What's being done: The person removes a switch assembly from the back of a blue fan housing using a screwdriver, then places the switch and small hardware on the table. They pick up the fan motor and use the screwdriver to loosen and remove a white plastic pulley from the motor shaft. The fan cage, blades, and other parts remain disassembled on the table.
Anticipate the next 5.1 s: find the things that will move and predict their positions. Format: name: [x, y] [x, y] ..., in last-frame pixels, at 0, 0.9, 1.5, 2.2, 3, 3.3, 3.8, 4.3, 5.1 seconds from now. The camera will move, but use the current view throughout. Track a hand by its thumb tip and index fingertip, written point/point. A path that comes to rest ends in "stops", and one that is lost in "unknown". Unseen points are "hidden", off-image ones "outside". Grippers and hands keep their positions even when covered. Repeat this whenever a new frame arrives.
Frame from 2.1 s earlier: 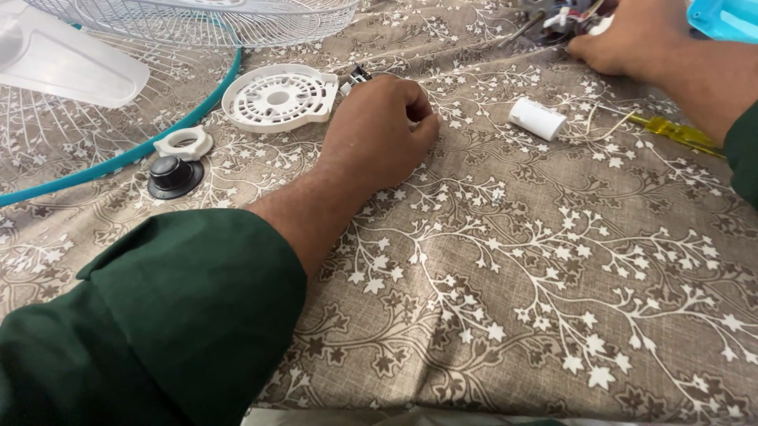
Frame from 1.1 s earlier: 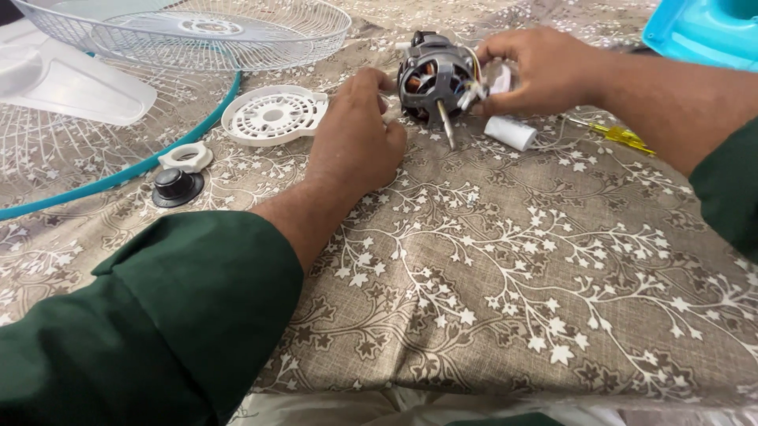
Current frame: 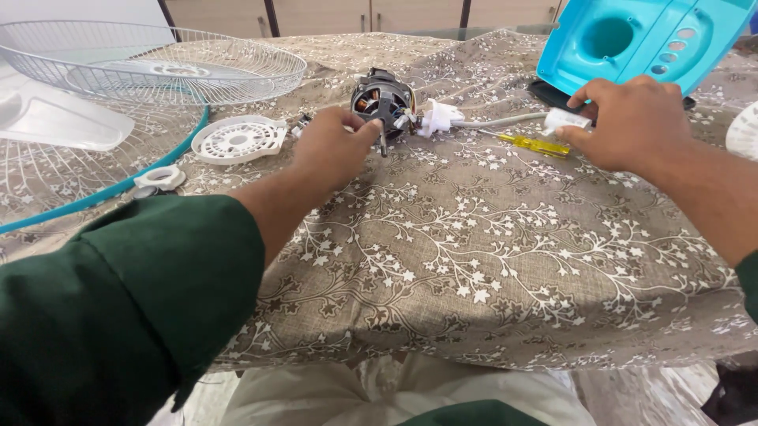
grey fan motor with white bracket: [383, 103] [378, 98] [381, 96] [385, 97] [430, 59] [414, 88] [406, 112] [411, 122] [399, 115]
white cylindrical capacitor: [567, 123] [576, 129] [583, 132] stops
yellow-handled screwdriver: [523, 142] [509, 98] [465, 92] [472, 88] [525, 74] [517, 71] [486, 84] [512, 72] [488, 81]
left hand: [377, 128]/[363, 133] [391, 131]/[386, 151] [379, 109]/[351, 106] [412, 79]/[376, 82] [425, 101]/[417, 32] [412, 125]/[412, 57] [383, 141]/[404, 87] [418, 124]/[387, 101] [409, 133]/[373, 97]
right hand: [555, 138]/[577, 113] [511, 113]/[521, 120] [442, 128]/[463, 121] [450, 127]/[471, 118] [497, 94]/[487, 83] [503, 64]/[493, 87] [460, 94]/[459, 103] [480, 98]/[504, 89] [452, 125]/[478, 105]

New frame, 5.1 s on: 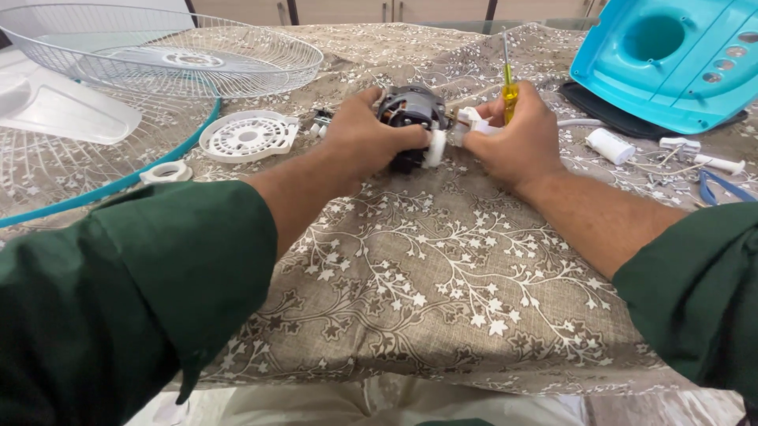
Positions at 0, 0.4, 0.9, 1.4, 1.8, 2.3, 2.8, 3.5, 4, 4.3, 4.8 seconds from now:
grey fan motor with white bracket: [412, 122] [409, 113] [397, 117] stops
yellow-handled screwdriver: [509, 89] [502, 99] [469, 96] [441, 157] [455, 169] [456, 169] [448, 153] [446, 153] [454, 160] [454, 160] [465, 158]
left hand: [422, 143]/[385, 102] [401, 115]/[386, 72] [402, 144]/[379, 91] [404, 149]/[377, 91] [401, 148]/[374, 93] [398, 149]/[372, 95] [406, 147]/[379, 97] [405, 149]/[376, 96] [399, 107]/[368, 86] [433, 137]/[437, 155] [423, 136]/[428, 142]
right hand: [468, 134]/[497, 113] [457, 126]/[492, 124] [475, 111]/[476, 118] [451, 180]/[453, 184] [466, 171]/[441, 177] [465, 171]/[442, 175] [458, 154]/[453, 165] [457, 154]/[460, 161] [445, 170]/[457, 153] [445, 163]/[460, 152] [495, 127]/[483, 159]

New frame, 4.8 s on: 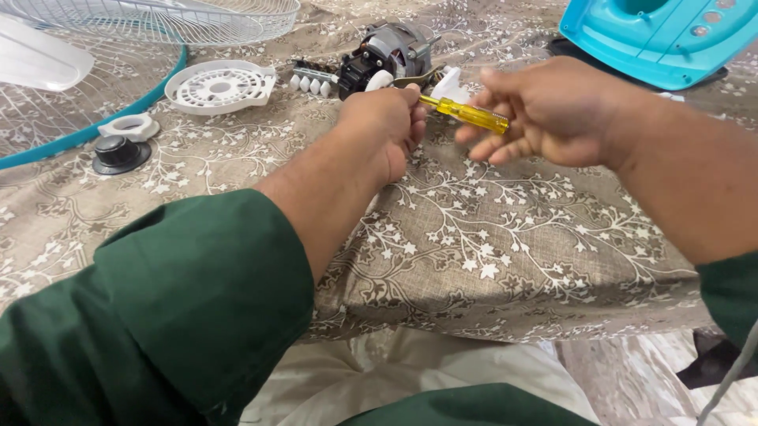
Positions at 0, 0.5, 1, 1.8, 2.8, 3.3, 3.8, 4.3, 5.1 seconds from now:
yellow-handled screwdriver: [457, 110] [453, 116] [455, 123] [444, 126] [448, 94] [453, 105] [456, 109] [446, 114] [435, 108]
left hand: [415, 88]/[420, 95] [436, 87]/[433, 103] [430, 95]/[435, 99] [423, 90]/[427, 94] [386, 91]/[346, 60] stops
right hand: [489, 75]/[476, 110] [472, 130]/[471, 129] [478, 124]/[461, 135] [457, 115]/[428, 141] [470, 83]/[466, 101] [465, 112]/[466, 103] [446, 113]/[461, 106] [455, 88]/[467, 91] [441, 97]/[460, 95]

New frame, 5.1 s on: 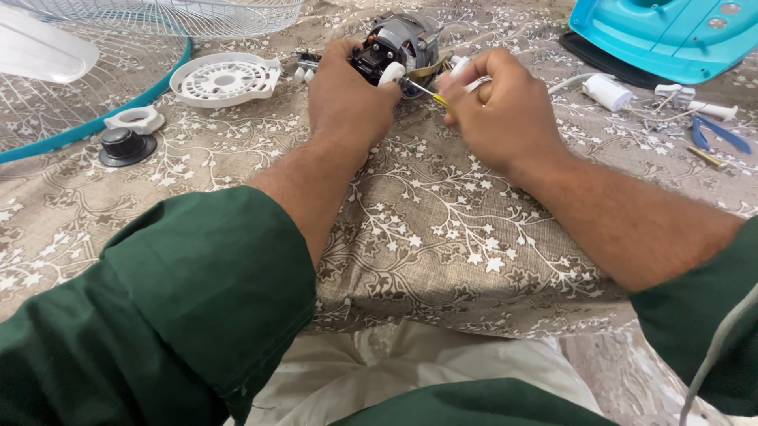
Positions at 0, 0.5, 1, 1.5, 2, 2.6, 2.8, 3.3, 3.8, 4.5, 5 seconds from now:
yellow-handled screwdriver: [441, 101] [439, 103] [458, 103] [456, 106] [450, 105] [453, 114] [454, 125] [529, 164] stops
small metal screw: hidden hidden hidden hidden hidden hidden hidden hidden hidden [346, 168] [260, 167]
left hand: [394, 89]/[358, 51] [395, 89]/[357, 52] [398, 87]/[360, 52] [397, 83]/[358, 53] [401, 85]/[359, 52] [427, 100]/[414, 82] [427, 110]/[422, 100] [417, 117]/[408, 115] [407, 111]/[400, 126] [338, 160]/[343, 173] [241, 150]/[243, 133]
right hand: [446, 90]/[465, 88] [450, 103]/[455, 99] [443, 101]/[468, 68] [441, 109]/[466, 82] [447, 111]/[466, 104] [458, 122]/[473, 117] [461, 131]/[475, 125] [446, 129]/[451, 115] [439, 117]/[446, 112] [348, 179]/[363, 173] [341, 207]/[368, 204]

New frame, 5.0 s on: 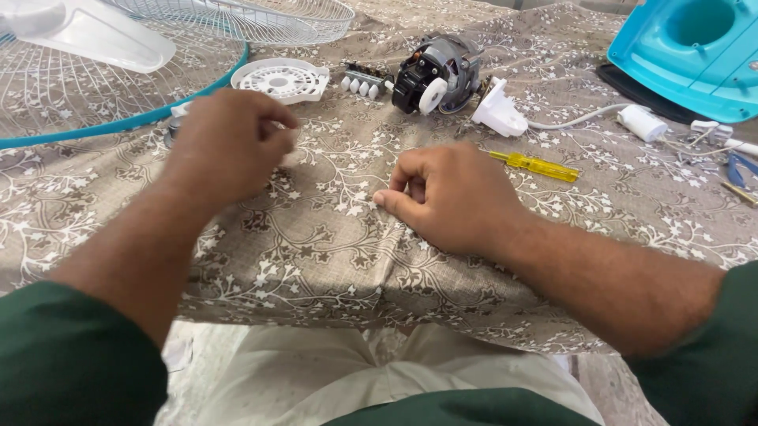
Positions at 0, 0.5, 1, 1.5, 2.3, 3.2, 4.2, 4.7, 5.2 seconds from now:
yellow-handled screwdriver: [528, 163] [528, 163] [528, 163] [528, 163] [528, 163] [529, 149] [440, 38] [398, 42] [400, 37]
small metal screw: [310, 158] [237, 152] [242, 164] [228, 162] [228, 162] [228, 162] hidden hidden hidden
left hand: [291, 141]/[293, 126] [231, 146]/[232, 144] [234, 157]/[229, 159] [221, 138]/[216, 142] [456, 198]/[446, 168] [451, 193]/[442, 171] [409, 75]/[404, 69] [445, 70]/[382, 65] [381, 45]/[375, 41]
right hand: [382, 201]/[406, 201] [442, 163]/[445, 146] [450, 163]/[451, 161] [446, 158]/[447, 158] [689, 131]/[700, 124] [537, 167]/[537, 150] [486, 96]/[489, 92] [467, 118]/[503, 84] [472, 113]/[503, 70]

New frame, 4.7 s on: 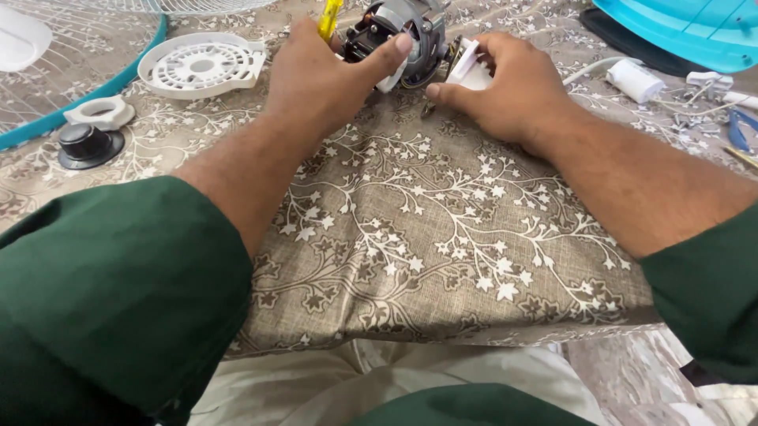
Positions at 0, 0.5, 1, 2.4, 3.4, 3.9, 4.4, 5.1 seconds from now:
grey fan motor with white bracket: [398, 41] [402, 42] [402, 42] [402, 42] [412, 32] [423, 6] stops
yellow-handled screwdriver: [330, 17] [336, 9] outside outside [517, 43] [528, 34] [572, 19] [548, 18]
left hand: [401, 46]/[326, 42] [320, 18]/[313, 12] outside/[371, 0] outside [423, 49]/[375, 28] [413, 58]/outside [414, 79]/outside [421, 82]/outside
right hand: [434, 101]/[474, 54] [439, 94]/[473, 36] [445, 86]/[476, 42] [492, 31]/[524, 5] [464, 55]/[495, 39] [480, 43]/[510, 15] outside [473, 56]/outside

